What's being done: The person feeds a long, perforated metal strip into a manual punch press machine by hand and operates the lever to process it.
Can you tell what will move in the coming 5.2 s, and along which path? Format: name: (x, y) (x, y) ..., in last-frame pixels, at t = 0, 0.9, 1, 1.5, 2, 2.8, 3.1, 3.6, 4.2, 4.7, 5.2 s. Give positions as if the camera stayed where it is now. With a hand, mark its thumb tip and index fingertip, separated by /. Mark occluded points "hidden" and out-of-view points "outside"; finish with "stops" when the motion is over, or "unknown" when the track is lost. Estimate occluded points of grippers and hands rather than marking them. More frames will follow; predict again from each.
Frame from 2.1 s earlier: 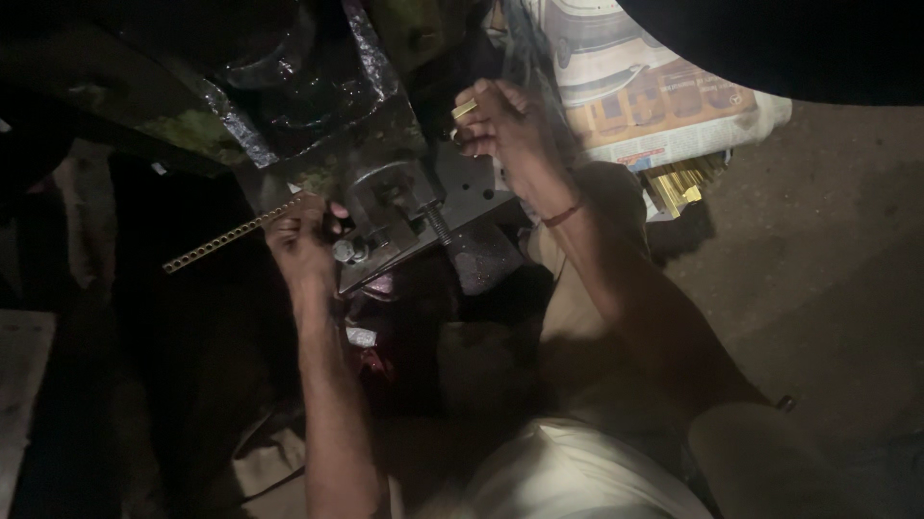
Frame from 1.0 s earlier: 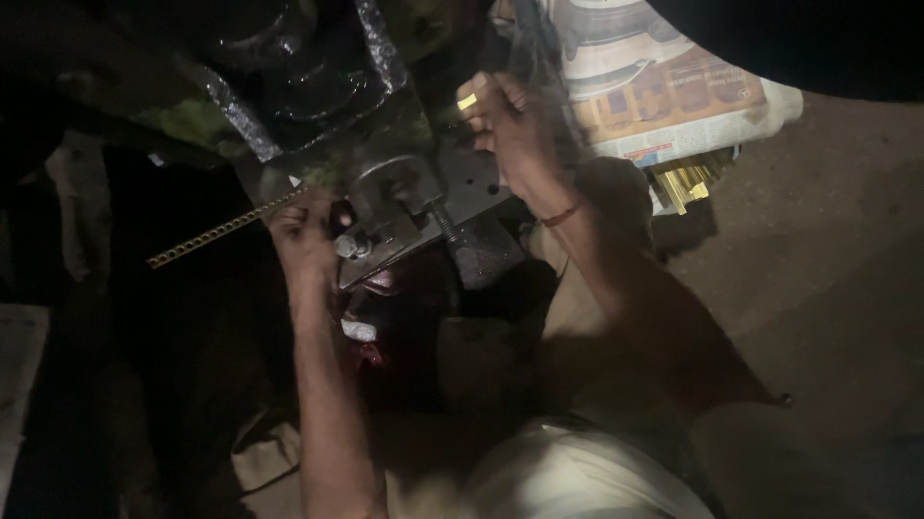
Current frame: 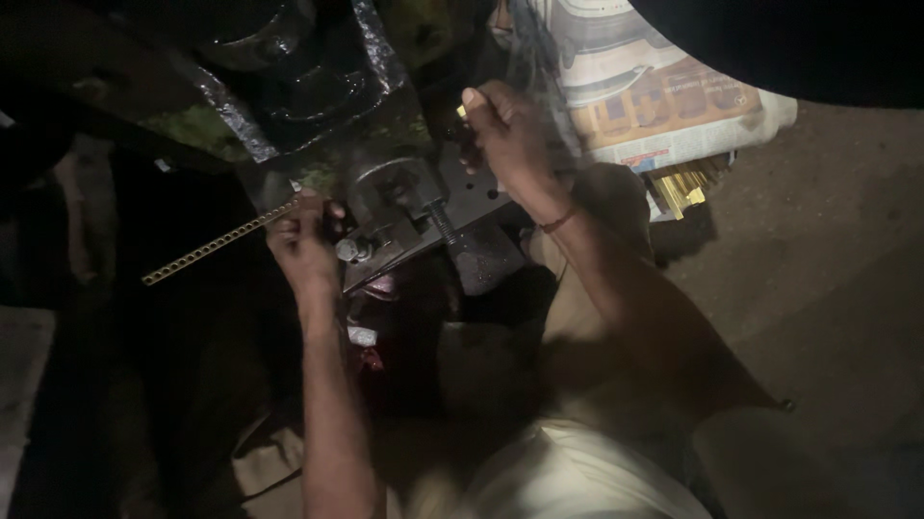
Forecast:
perforated brass strip: (286, 209) (292, 194) (290, 195) (294, 187) (283, 192) (280, 193) (275, 193) (258, 214) (256, 223) stops
left hand: (312, 204)/(322, 205) (327, 171)/(346, 181) (326, 170)/(346, 180) (319, 171)/(346, 181) (319, 171)/(346, 179) (317, 167)/(342, 173) (317, 172)/(342, 180) (320, 187)/(342, 198) (321, 196)/(340, 215) (316, 196)/(338, 213) (323, 194)/(346, 208)
right hand: (464, 92)/(470, 119) (468, 87)/(472, 110) (470, 90)/(473, 103) (483, 100)/(483, 101) (476, 101)/(481, 112) (468, 102)/(478, 114) (462, 102)/(466, 112) (461, 130)/(463, 135) (457, 138)/(459, 146) stops

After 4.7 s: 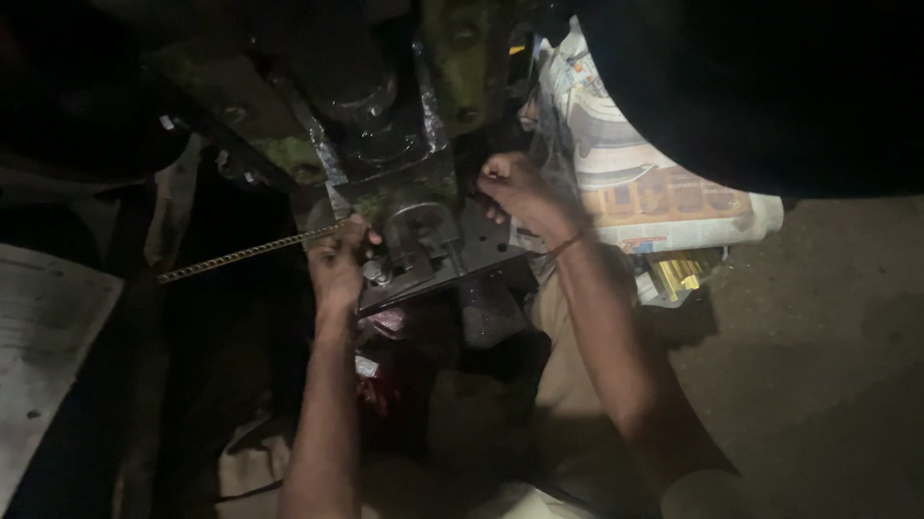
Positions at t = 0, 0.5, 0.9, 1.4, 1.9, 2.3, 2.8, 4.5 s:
perforated brass strip: (300, 238) (297, 240) (297, 241) (284, 246) (287, 249) (278, 253) (273, 255) (239, 239)
left hand: (356, 216)/(372, 233) (363, 215)/(379, 230) (368, 210)/(385, 226) (353, 220)/(366, 231) (354, 228)/(365, 237) (355, 233)/(364, 238) (359, 225)/(362, 233) (325, 204)/(339, 206)
right hand: (478, 181)/(481, 186) (479, 180)/(482, 186) (482, 177)/(486, 185) (474, 180)/(475, 178) (470, 189)/(472, 190) (467, 184)/(475, 176) (483, 167)/(487, 170) (692, 381)/(690, 391)

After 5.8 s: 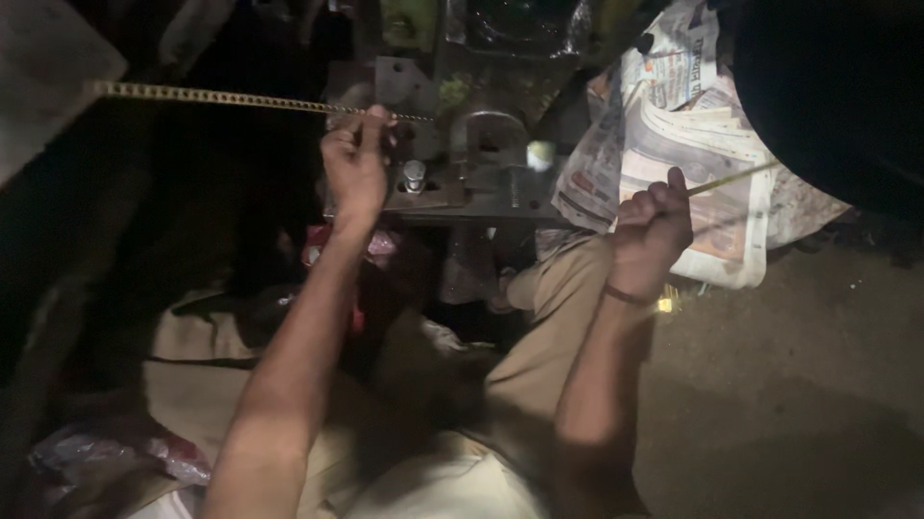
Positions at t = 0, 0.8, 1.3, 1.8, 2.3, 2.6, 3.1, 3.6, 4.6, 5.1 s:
perforated brass strip: (260, 101) (259, 101) (254, 101) (199, 120) (153, 291) hidden hidden hidden hidden hidden
plain brass strip: (715, 183) (698, 163) (695, 158) (703, 171) (683, 174) (639, 204) (609, 297) (703, 235) (629, 122) (624, 133)
left hand: (380, 111)/(393, 129) (376, 109)/(389, 129) (374, 110)/(388, 131) (297, 117)/(314, 141) (275, 247)/(303, 242) outside (432, 336)/(435, 328) (383, 302)/(383, 312) (359, 315)/(364, 321) (345, 308)/(351, 313)
right hand: (674, 185)/(674, 169) (667, 183)/(667, 161) (663, 180)/(665, 156) (672, 190)/(668, 177) (663, 198)/(659, 185) (584, 218)/(579, 213) (534, 303)/(525, 290) (671, 208)/(654, 198) (607, 115)/(589, 117) (612, 127)/(583, 130)

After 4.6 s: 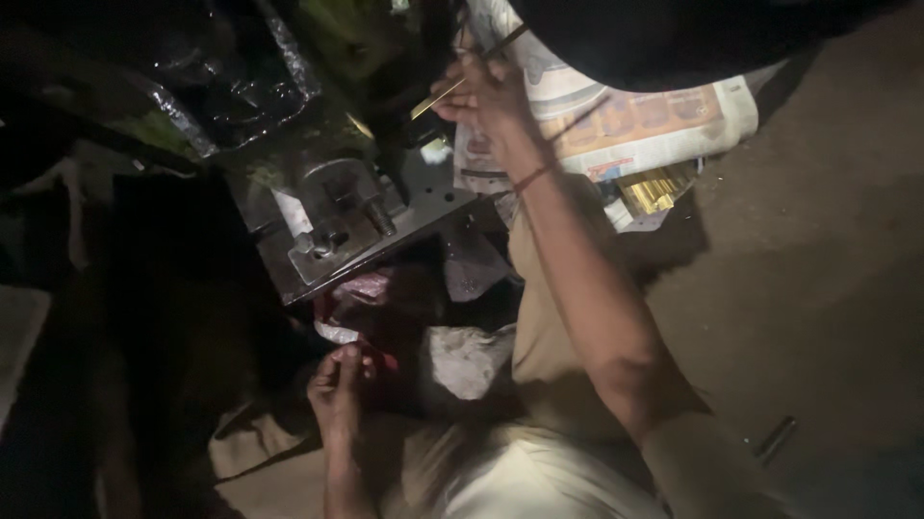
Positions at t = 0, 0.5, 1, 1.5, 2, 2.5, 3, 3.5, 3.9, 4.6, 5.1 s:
plain brass strip: (494, 52) (496, 65) (502, 72) (504, 66) (497, 68) (502, 63) (509, 61) (513, 53) (518, 47) stops
left hand: (350, 351)/(360, 354) (334, 352)/(343, 353) (352, 346)/(359, 345) (372, 333)/(379, 331) (373, 332)/(383, 330) (376, 332)/(387, 330) (381, 331)/(391, 327) (385, 330)/(394, 326) (388, 328)/(399, 324) (393, 327)/(404, 325) (400, 328)/(408, 326)
right hand: (466, 59)/(456, 67) (478, 67)/(460, 83) (474, 72)/(458, 89) (472, 74)/(461, 82) (464, 72)/(455, 88) (469, 63)/(451, 82) (470, 67)/(466, 82) (476, 55)/(463, 76) (474, 57)/(463, 76) (482, 51)/(468, 67) (488, 45)/(475, 58)

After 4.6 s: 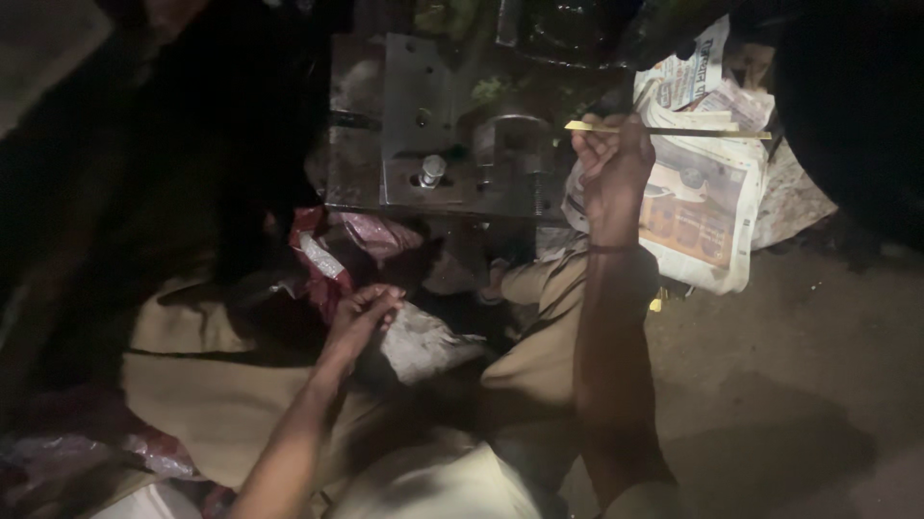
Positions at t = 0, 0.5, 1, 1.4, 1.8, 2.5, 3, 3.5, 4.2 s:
plain brass strip: (667, 131) (671, 130) (663, 132) (667, 127) (660, 132) (657, 136) (659, 132) (623, 128) (655, 139)
left hand: (396, 292)/(401, 296) (400, 296)/(404, 298) (402, 298)/(406, 299) (404, 298)/(408, 298) (403, 298)/(407, 299) (362, 156)/(366, 136) (434, 116)/(426, 125) (432, 118)/(418, 133) (442, 112)/(433, 114)
right hand: (636, 117)/(613, 120) (645, 116)/(623, 117) (640, 119)/(619, 123) (646, 116)/(623, 115) (605, 125)/(610, 119) (593, 134)/(604, 131) (634, 126)/(617, 132) (613, 129)/(603, 132) (636, 125)/(623, 126)

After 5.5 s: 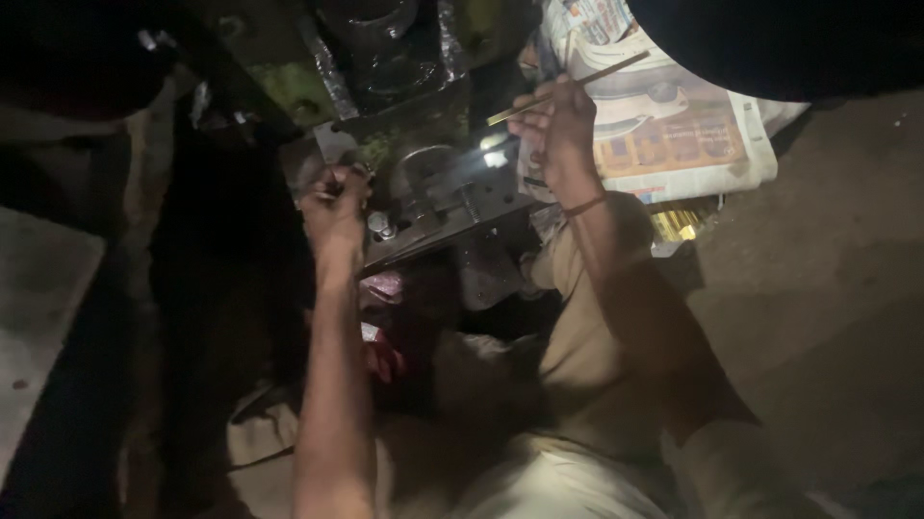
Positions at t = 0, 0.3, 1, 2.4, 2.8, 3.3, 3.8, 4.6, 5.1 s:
plain brass strip: (570, 85) (569, 81) (567, 83) (556, 85) (562, 84) (550, 85) (554, 83) stops
left hand: (360, 175)/(359, 179) (355, 176)/(351, 182) (356, 186)/(325, 178) (349, 181)/(306, 185) (346, 182)/(304, 186) (335, 185)/(303, 189) (342, 177)/(302, 192) (333, 176)/(300, 183) (343, 165)/(347, 170)
right hand: (564, 78)/(545, 91) (558, 78)/(536, 92) (558, 79)/(539, 88) (556, 75)/(528, 93) (554, 76)/(525, 90) (557, 70)/(529, 83) (553, 71)/(526, 87) (558, 66)/(531, 80) (555, 67)/(533, 79)

